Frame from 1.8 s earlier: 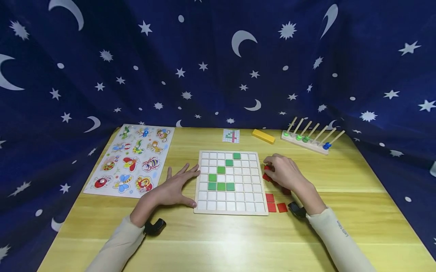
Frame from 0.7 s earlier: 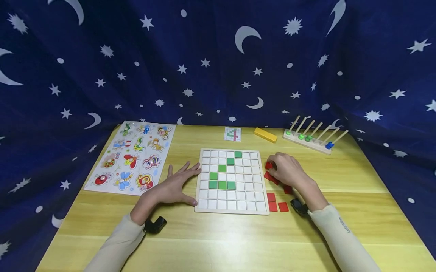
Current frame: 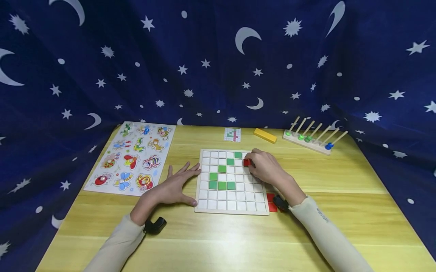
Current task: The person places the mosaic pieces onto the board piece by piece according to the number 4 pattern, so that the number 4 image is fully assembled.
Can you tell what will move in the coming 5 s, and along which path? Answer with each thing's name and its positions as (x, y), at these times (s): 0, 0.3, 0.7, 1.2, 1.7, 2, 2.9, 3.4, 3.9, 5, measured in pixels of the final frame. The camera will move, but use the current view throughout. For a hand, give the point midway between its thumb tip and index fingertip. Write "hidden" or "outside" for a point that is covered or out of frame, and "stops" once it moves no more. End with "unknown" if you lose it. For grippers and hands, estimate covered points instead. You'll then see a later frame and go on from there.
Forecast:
red square mosaic tile: hidden hidden hidden hidden hidden (268, 175) (262, 169) (253, 170) (244, 169) (239, 169)
right hand: (253, 164) (248, 163) (244, 163) (252, 165) (269, 170) (274, 176) (268, 172) (259, 171) (250, 171) (245, 170)

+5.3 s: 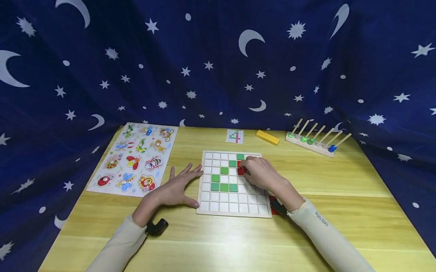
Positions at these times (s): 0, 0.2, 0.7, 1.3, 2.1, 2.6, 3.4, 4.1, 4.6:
red square mosaic tile: hidden hidden hidden hidden (278, 182) (272, 178) (252, 178) (243, 179) (241, 180)
right hand: (247, 172) (247, 173) (261, 174) (279, 179) (283, 184) (279, 181) (257, 180) (247, 180) (245, 182)

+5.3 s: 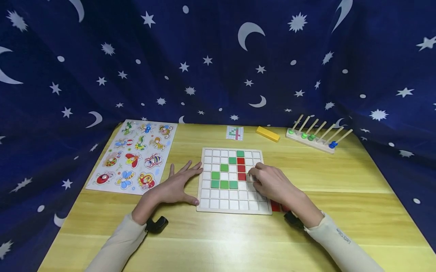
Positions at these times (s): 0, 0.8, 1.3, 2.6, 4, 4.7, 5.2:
red square mosaic tile: hidden hidden (291, 189) (268, 185) (242, 186) stops
right hand: (257, 181) (284, 186) (296, 192) (271, 188) (245, 188) (249, 185) (268, 188)

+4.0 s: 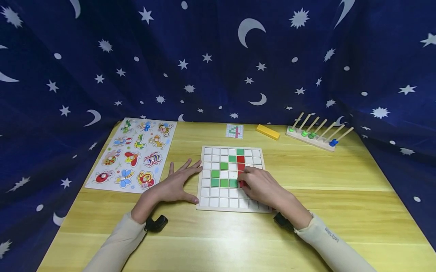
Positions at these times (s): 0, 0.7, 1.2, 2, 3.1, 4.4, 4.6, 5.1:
red square mosaic tile: hidden hidden hidden (273, 194) (273, 190) (250, 191) (245, 192) (243, 193)
right hand: (245, 186) (249, 184) (268, 187) (279, 195) (281, 194) (256, 194) (251, 195) (248, 196)

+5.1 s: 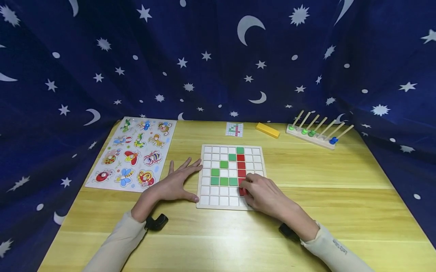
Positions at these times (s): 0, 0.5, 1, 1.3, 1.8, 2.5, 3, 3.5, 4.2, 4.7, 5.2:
red square mosaic tile: hidden hidden hidden (284, 203) (286, 203) (284, 199) (269, 197) (251, 200) (244, 202) stops
right hand: (248, 194) (258, 193) (279, 194) (290, 197) (292, 208) (289, 203) (274, 201) (256, 204) (248, 205) (252, 205) (271, 204)

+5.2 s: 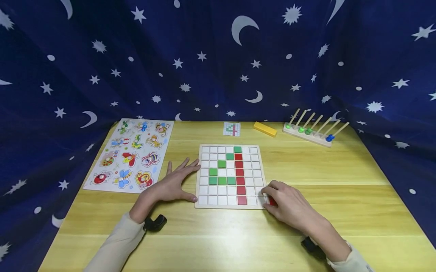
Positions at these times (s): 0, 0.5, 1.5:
red square mosaic tile: (272, 201) (273, 201) (260, 186)
right hand: (268, 202) (279, 205) (266, 189)

